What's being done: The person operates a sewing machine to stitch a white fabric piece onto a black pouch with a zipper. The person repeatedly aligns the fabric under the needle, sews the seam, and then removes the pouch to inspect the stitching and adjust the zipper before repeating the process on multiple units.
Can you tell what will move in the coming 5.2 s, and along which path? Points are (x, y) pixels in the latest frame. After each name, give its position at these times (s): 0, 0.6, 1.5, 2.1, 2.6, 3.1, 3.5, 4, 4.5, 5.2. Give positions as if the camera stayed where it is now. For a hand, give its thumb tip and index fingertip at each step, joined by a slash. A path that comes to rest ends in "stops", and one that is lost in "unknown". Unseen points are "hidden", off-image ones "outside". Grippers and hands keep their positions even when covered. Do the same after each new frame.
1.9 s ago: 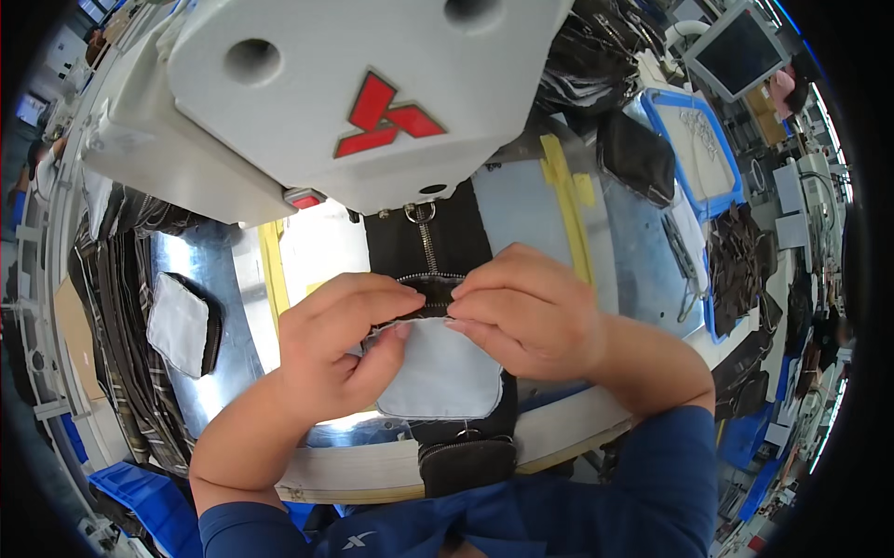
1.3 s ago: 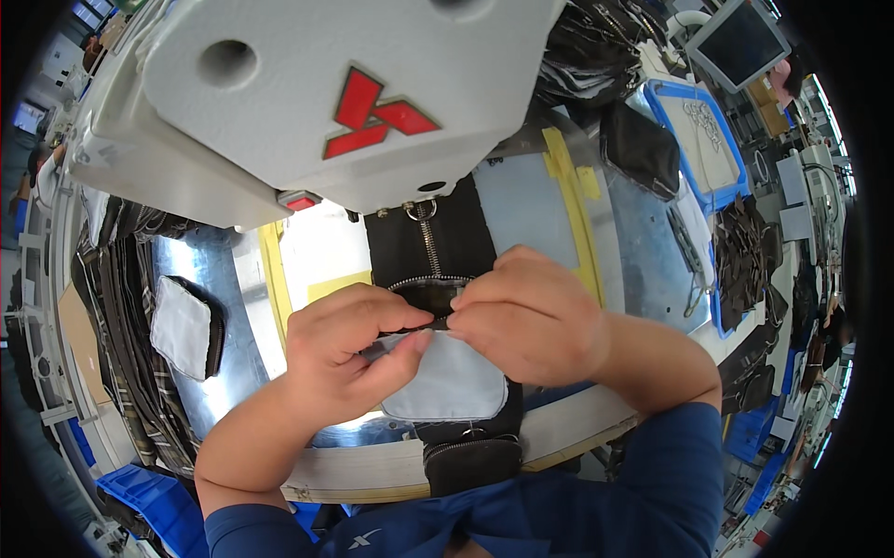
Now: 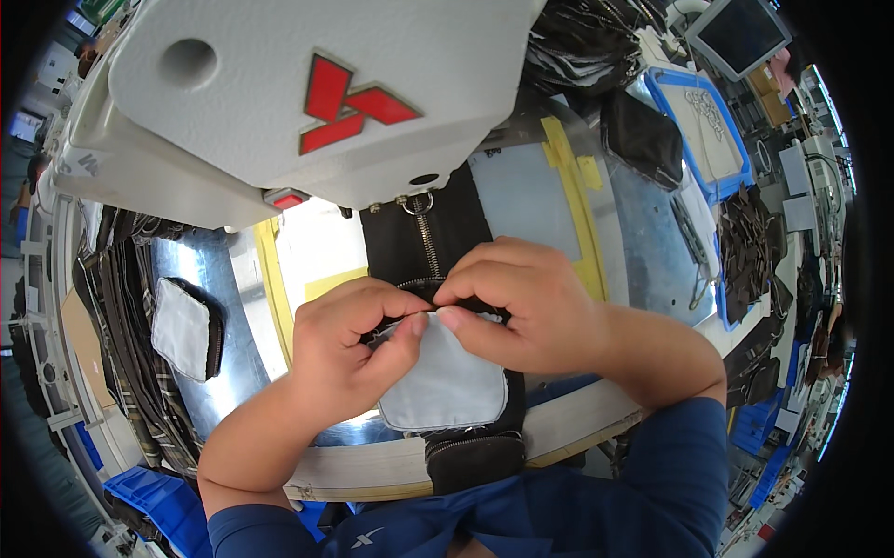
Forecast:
white-lined black pouch end piece: (441, 368) (436, 286) (396, 271) (417, 270) (426, 272) (439, 271) (454, 270) (449, 272) (463, 280) (451, 268)
black zippered pouch panel with end pocket: (427, 244) (463, 386) (451, 366) (457, 366) (464, 365) (470, 362) (476, 359) (474, 361) (469, 367) (447, 377)
left hand: (415, 322)/(417, 310) (386, 209)/(375, 207) (367, 202)/(363, 184) (375, 202)/(370, 182) (377, 210)/(377, 191) (367, 232)/(370, 199) (377, 227)/(375, 206) (360, 297)/(341, 240) (437, 341)/(445, 254) (424, 343)/(431, 257)
right hand: (452, 318)/(449, 303) (433, 200)/(441, 195) (426, 187)/(438, 186) (428, 187)/(446, 185) (442, 186)/(461, 183) (444, 178)/(461, 178) (453, 177)/(469, 176) (459, 180)/(472, 180) (449, 175)/(468, 174) (458, 193)/(450, 184)

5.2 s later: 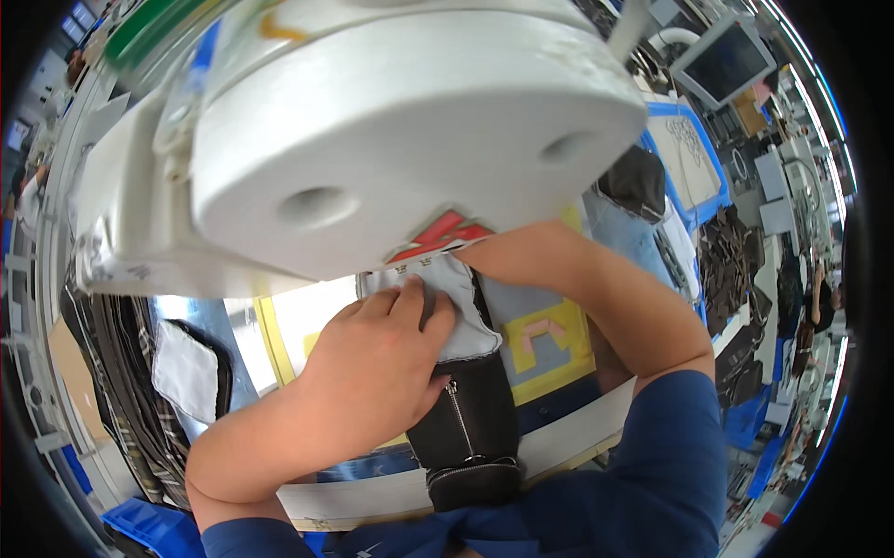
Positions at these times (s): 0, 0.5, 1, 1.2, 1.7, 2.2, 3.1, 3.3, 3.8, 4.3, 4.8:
white-lined black pouch end piece: (450, 304) (456, 297) (468, 288) (476, 289) (464, 293) (468, 271) (777, 353) (766, 367) hidden hidden hidden
black zippered pouch panel with end pocket: (461, 412) (461, 412) (467, 416) (476, 415) (507, 390) (501, 405) (722, 442) (726, 444) hidden hidden hidden
left hand: (435, 381)/(441, 302) (436, 381)/(439, 304) (438, 375)/(435, 304) (458, 388)/(458, 314) (490, 450)/(505, 403) (453, 514)/(485, 505) (598, 500)/(623, 492) (585, 499)/(621, 474) (214, 390)/(188, 375) (139, 395)/(128, 394) (143, 399)/(135, 406)
right hand: (461, 237)/(452, 228) (443, 228)/(426, 208) (467, 245)/(457, 217) (476, 233)/(463, 203) (471, 230)/(467, 204) (520, 351)/(529, 325) (798, 367)/(801, 362) (815, 365)/(820, 365) (606, 321)/(607, 300) (569, 328)/(572, 311) (567, 325)/(571, 313)

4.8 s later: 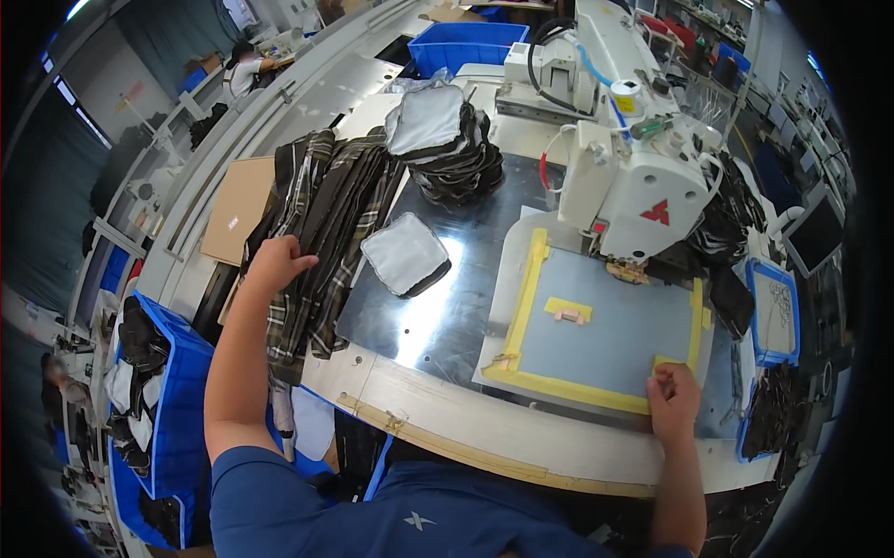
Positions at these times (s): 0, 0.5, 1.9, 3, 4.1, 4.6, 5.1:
black zipper panel with plaid lining: (298, 237) (305, 263) (627, 345) (617, 356) (621, 353) (610, 351) (617, 349)
white zipper-pull wrapping paper: hidden hidden hidden (625, 406) (612, 374) (620, 399) (627, 386)
left hand: (307, 256)/(292, 255) (311, 230)/(296, 241) (613, 370)/(619, 343) (583, 377)/(596, 362) (576, 382)/(601, 389) (589, 400)/(595, 400) (588, 367)/(595, 376)
right hand: (654, 383)/(660, 374) (646, 385)/(654, 372) (658, 331)/(648, 301) (621, 375)/(607, 339) (629, 374)/(628, 331) (613, 368)/(612, 336) (637, 369)/(646, 331)

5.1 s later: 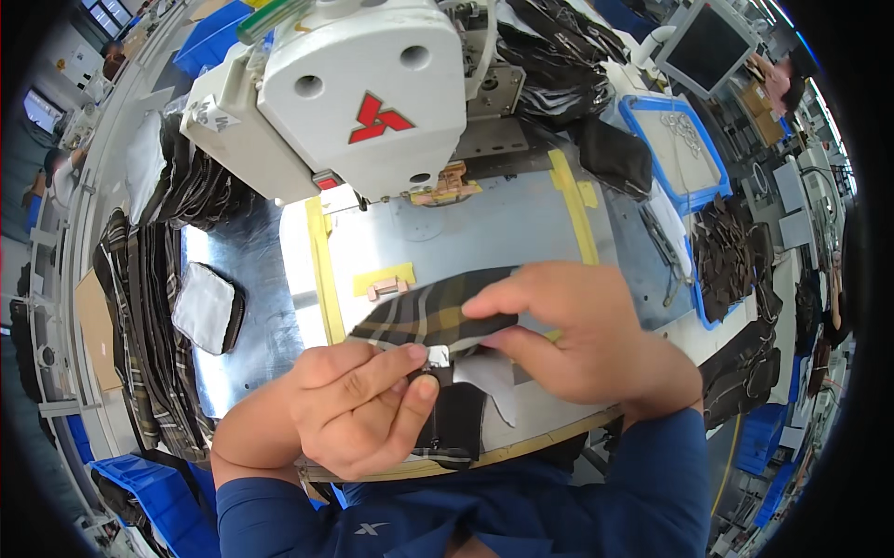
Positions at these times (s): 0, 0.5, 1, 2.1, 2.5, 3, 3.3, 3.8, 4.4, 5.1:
black zipper panel with plaid lining: (440, 335) (431, 355) (441, 341) (445, 355) (445, 356) (450, 349) (448, 351) (452, 355) (449, 350) (447, 384)
white zipper-pull wrapping paper: (482, 377) (501, 420) (454, 371) (432, 408) (422, 419) (401, 457) (419, 436) (461, 387) (496, 351) hidden
left hand: (411, 374)/(420, 390) (441, 403)/(438, 425) (438, 398)/(430, 405) (412, 390)/(423, 392) (408, 381)/(420, 396) (424, 395)/(420, 408) (437, 425)/(436, 397) (435, 399)/(449, 377) (443, 388)/(455, 374) (441, 317)/(435, 294)
right hand: (491, 341)/(471, 297) (499, 372)/(482, 362) (485, 380)/(474, 361) (492, 404)/(478, 391) (489, 409)/(475, 396) (489, 414)/(477, 404) (492, 407)/(481, 393) (487, 399)/(480, 388) (485, 408)/(485, 398) (467, 325)/(468, 305)

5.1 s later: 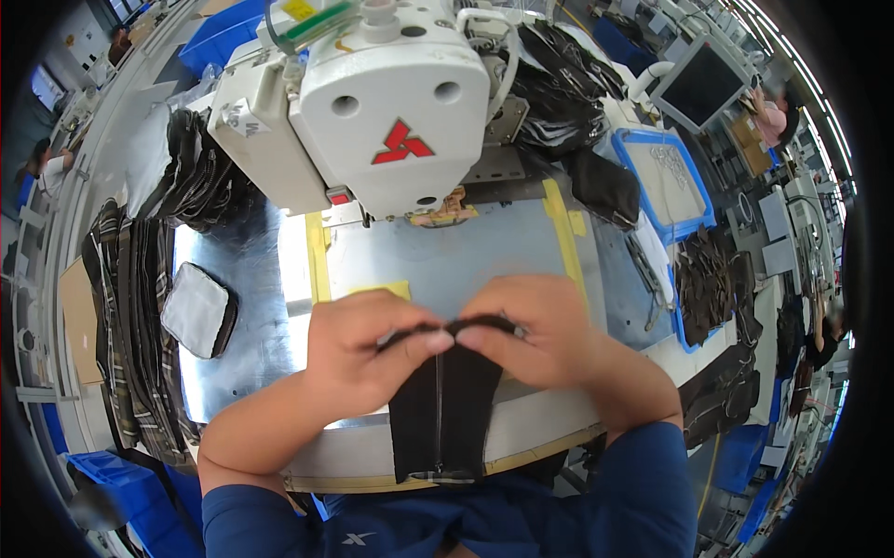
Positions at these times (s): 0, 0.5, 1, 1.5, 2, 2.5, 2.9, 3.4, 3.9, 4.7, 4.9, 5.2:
black zipper panel with plaid lining: (441, 398) (468, 345) (467, 336) stops
small dark leather tab: hidden hidden hidden hidden hidden hidden (686, 300) (552, 245) hidden hidden hidden hidden
left hand: (437, 334)/(433, 312) (454, 327)/(442, 251) (459, 336)/(442, 251) (458, 340)/(443, 257) (451, 338)/(441, 259) (438, 328)/(440, 251) (448, 324)/(444, 246) (461, 331)/(465, 279) (463, 334)/(470, 292) (460, 336)/(468, 292) (452, 323)/(450, 271) (446, 317)/(441, 262)
right hand: (463, 342)/(464, 323) (459, 240)/(482, 241) (462, 249)/(481, 248) (455, 307)/(458, 258) (449, 306)/(455, 258) (678, 267)/(683, 257) (681, 306)/(691, 294) (560, 244)/(572, 240) (472, 268)/(464, 256) (463, 265)/(455, 249) stops

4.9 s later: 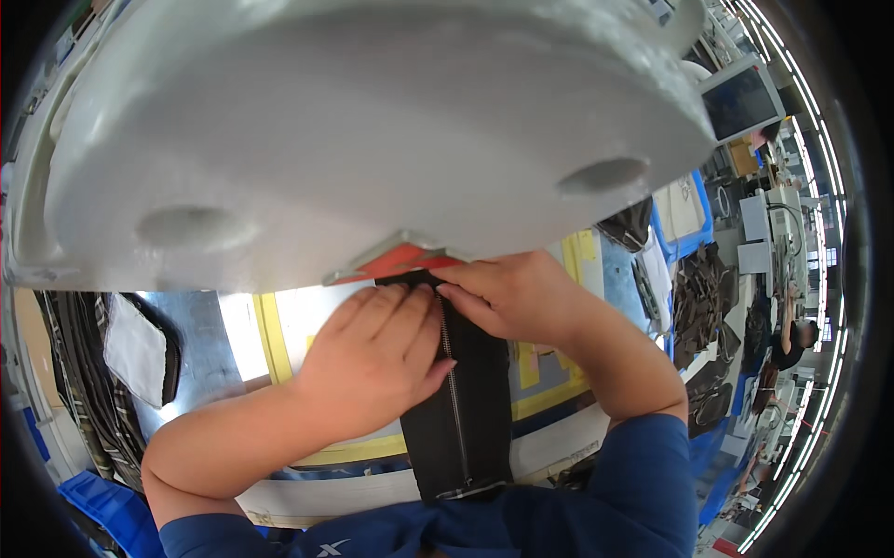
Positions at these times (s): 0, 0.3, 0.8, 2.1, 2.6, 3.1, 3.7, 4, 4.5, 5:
black zipper panel with plaid lining: (455, 386) (454, 385) (453, 381) (422, 384) (415, 388) (452, 383) (446, 370) (453, 377) stops
left hand: (435, 365)/(435, 307) (428, 356)/(423, 293) (422, 356)/(420, 286) (419, 356)/(388, 281) (404, 362)/(383, 280) (418, 371)/(415, 286) (429, 370)/(411, 291) (433, 380)/(428, 309) (437, 380)/(432, 306) (440, 378)/(436, 302)
right hand: (452, 297)/(440, 274) (450, 293)/(439, 275) (466, 305)/(457, 286) (432, 292)/(413, 271) (421, 298)/(403, 273) (465, 306)/(449, 285) (646, 152)/(650, 157) (657, 163)/(657, 156) (668, 159)/(669, 153) (458, 297)/(443, 288)

